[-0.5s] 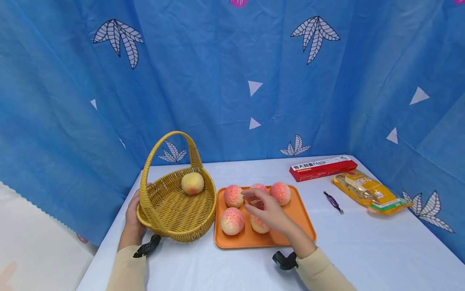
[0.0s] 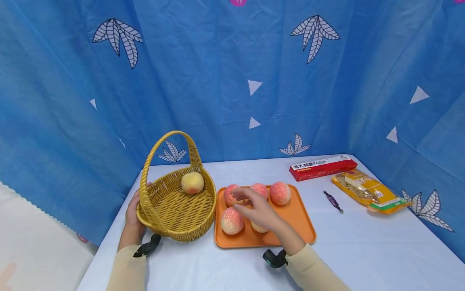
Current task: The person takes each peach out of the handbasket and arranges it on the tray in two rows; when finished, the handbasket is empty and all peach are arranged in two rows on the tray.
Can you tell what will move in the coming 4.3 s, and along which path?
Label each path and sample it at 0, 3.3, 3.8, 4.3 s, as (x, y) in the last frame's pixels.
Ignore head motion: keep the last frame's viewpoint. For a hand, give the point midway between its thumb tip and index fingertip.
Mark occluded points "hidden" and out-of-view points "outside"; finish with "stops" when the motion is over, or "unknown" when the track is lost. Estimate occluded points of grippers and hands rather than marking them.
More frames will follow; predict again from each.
right hand: (232, 201) (188, 187) stops

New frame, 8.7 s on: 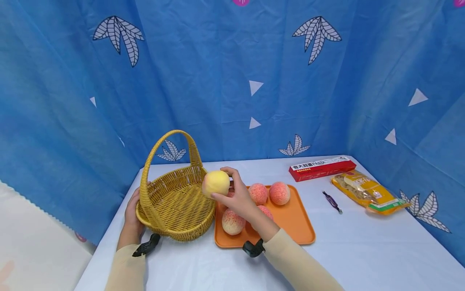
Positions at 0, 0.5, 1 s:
yellow peach: (216, 184) (228, 186) (241, 187)
right hand: (215, 182) (226, 184) (240, 185)

